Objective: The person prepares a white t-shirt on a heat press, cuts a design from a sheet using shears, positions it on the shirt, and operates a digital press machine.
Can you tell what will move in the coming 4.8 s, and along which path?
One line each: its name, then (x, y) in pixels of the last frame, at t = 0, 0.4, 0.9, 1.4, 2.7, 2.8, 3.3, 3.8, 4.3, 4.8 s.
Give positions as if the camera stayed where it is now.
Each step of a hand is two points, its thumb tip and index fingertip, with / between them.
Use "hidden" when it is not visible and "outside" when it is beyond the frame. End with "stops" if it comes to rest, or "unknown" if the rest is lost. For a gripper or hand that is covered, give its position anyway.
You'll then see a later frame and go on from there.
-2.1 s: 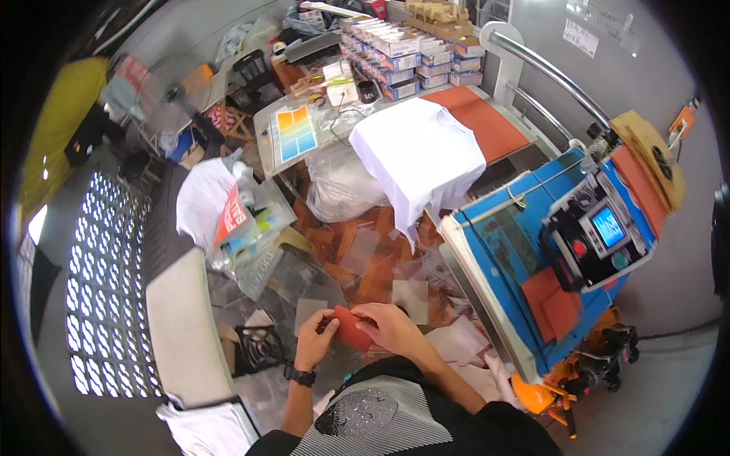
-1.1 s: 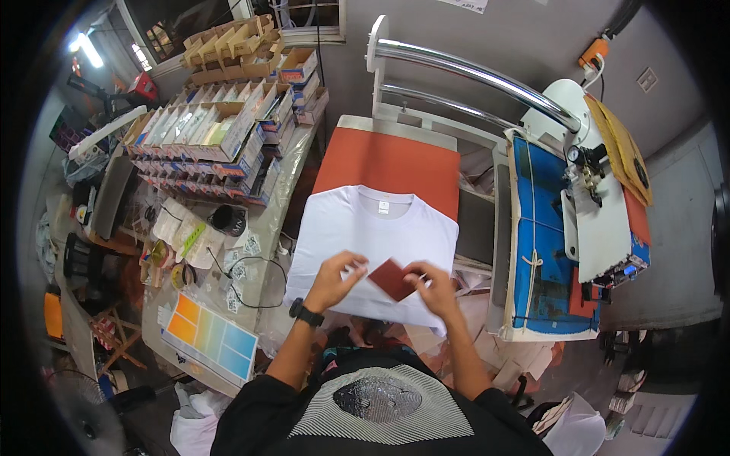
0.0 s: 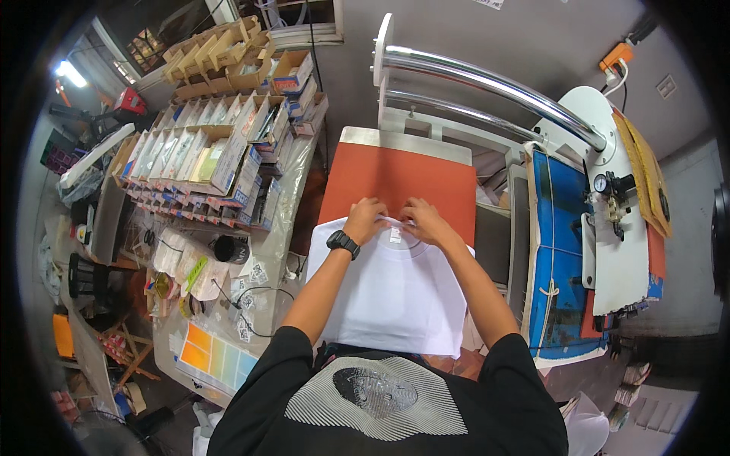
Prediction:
left hand: (387, 225)/(384, 215) (390, 224)/(389, 218) (381, 213)/(384, 208) (382, 258)/(388, 223) (382, 261)/(389, 223) (382, 262)/(390, 224) (383, 262)/(387, 222) (375, 222)/(370, 217) (388, 252)/(392, 226) (380, 263)/(388, 226)
right hand: (406, 224)/(405, 219) (409, 228)/(407, 221) (418, 216)/(417, 206) (414, 265)/(412, 225) (415, 266)/(415, 226) (416, 267)/(415, 227) (410, 268)/(415, 224) (426, 226)/(433, 222) (412, 250)/(413, 229) (413, 265)/(413, 229)

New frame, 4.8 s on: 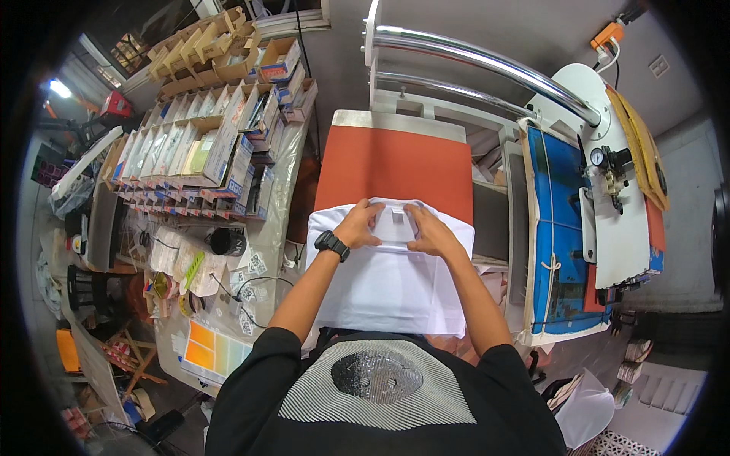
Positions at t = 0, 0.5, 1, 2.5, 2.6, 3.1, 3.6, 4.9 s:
white t-shirt: (389, 271) (387, 271) (390, 267) (413, 257) stops
left hand: (378, 246)/(383, 208) (379, 244)/(381, 206) (388, 226)/(385, 203) (115, 183)/(117, 183) (111, 179)/(112, 178) (135, 150)/(138, 149) (134, 155)/(130, 155) (128, 162)/(123, 149)
right hand: (411, 246)/(409, 209) (409, 245)/(407, 208) (406, 241)/(411, 205) (399, 286)/(401, 278) (397, 285)/(401, 276) (397, 291)/(403, 283) (394, 290)/(399, 282) (399, 286)/(403, 281)

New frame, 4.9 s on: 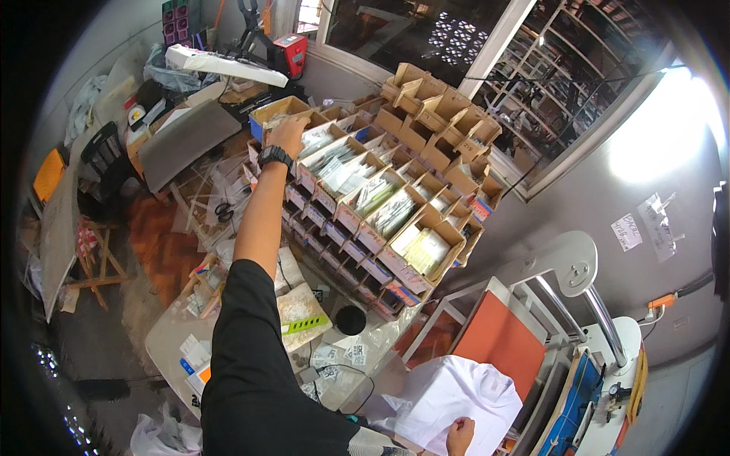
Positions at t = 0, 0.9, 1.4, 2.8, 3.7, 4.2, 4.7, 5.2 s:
black-handled shears: (226, 211) (226, 211) (226, 211) (226, 211) (233, 208) (231, 214) (239, 213) (256, 209)
left hand: (299, 138)/(307, 121) (298, 129)/(299, 130) (289, 116)/(290, 112) (282, 403)/(267, 390) (259, 402)/(247, 395) (257, 400)/(246, 394) stops
right hand: (454, 424)/(457, 421) (456, 425)/(457, 423) (454, 426)/(454, 423) (378, 408)/(376, 404) (237, 221)/(233, 209) (236, 221)/(242, 219) (245, 215)/(253, 213) (254, 201)/(261, 202)

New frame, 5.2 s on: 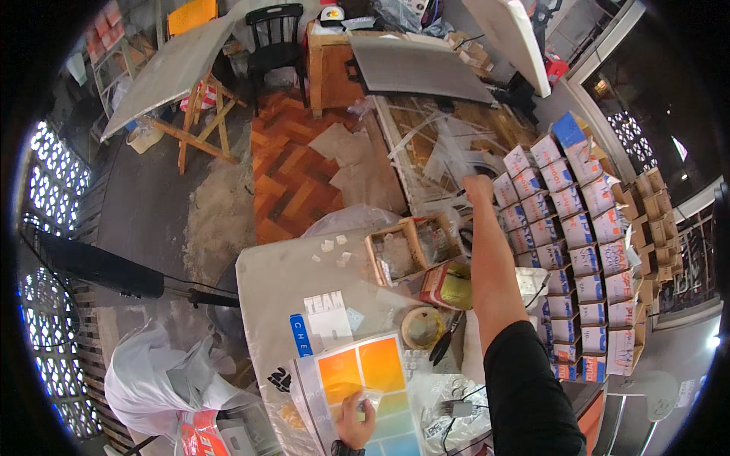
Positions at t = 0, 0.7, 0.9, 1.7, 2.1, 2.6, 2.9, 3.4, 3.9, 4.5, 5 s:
translucent printed transfer label: (367, 401) (387, 395) outside hidden hidden hidden hidden hidden hidden hidden hidden
black-handled shears: (463, 189) (622, 362) outside hidden hidden hidden hidden hidden hidden hidden hidden
left hand: (368, 403)/(359, 393) (401, 398)/(391, 379) outside unknown
right hand: (466, 180)/(468, 185) (616, 362)/(605, 328) outside unknown

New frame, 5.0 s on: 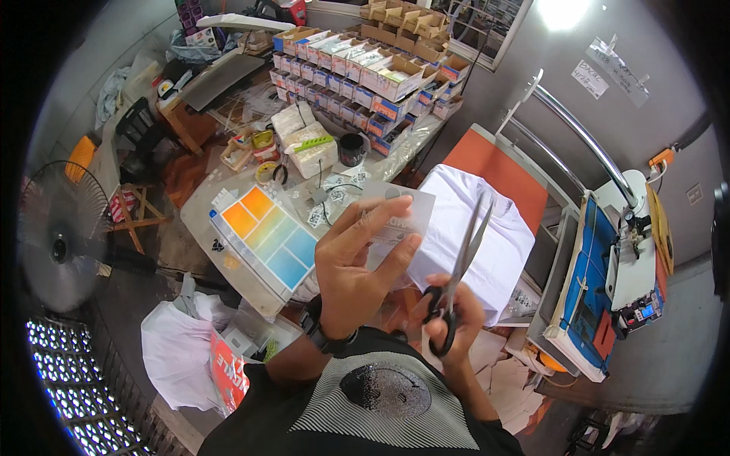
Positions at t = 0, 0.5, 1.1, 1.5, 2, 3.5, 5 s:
translucent printed transfer label: (399, 215) (423, 214) (427, 216) (434, 218) (434, 219) (419, 216) (430, 215)
black-handled shears: (455, 279) (433, 296) (435, 295) (440, 296) (439, 295) (434, 293) (432, 294)
left hand: (409, 243)/(406, 202) (431, 248)/(429, 198) (434, 253)/(431, 200) (441, 251)/(441, 201) (442, 251)/(442, 200) (429, 242)/(428, 201) (433, 249)/(425, 199)
right hand: (429, 324)/(433, 277) (397, 327)/(410, 298) (400, 323)/(415, 302) (404, 321)/(419, 302) (406, 319)/(420, 304) (400, 326)/(415, 295) (398, 321)/(411, 298)

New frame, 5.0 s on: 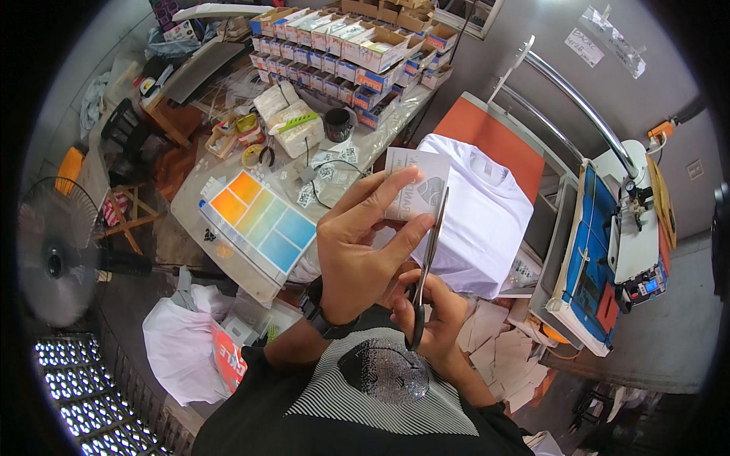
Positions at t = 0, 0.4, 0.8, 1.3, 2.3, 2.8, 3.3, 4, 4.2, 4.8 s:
translucent printed transfer label: (416, 186) (419, 187) (425, 197) (416, 211) (410, 178) (416, 180) (422, 178) (432, 185) (430, 185) (291, 242)
black-handled shears: (425, 271) (426, 272) (433, 266) (449, 267) (422, 265) (428, 261) (433, 260) (440, 252) (439, 248) (350, 208)
left hand: (422, 224)/(410, 168) (423, 228)/(408, 169) (429, 238)/(419, 183) (423, 235)/(420, 192) (422, 206)/(406, 154) (424, 210)/(408, 152) (430, 212)/(415, 153) (435, 216)/(426, 159) (435, 214)/(425, 158) (303, 243)/(299, 232)
right hand: (391, 301)/(403, 277) (392, 301)/(404, 282) (396, 295)/(409, 278) (414, 287)/(423, 270) (390, 298)/(401, 276) (394, 291)/(407, 272) (399, 289)/(411, 272) (405, 279)/(418, 264) (406, 275)/(418, 258) (344, 215)/(347, 195)

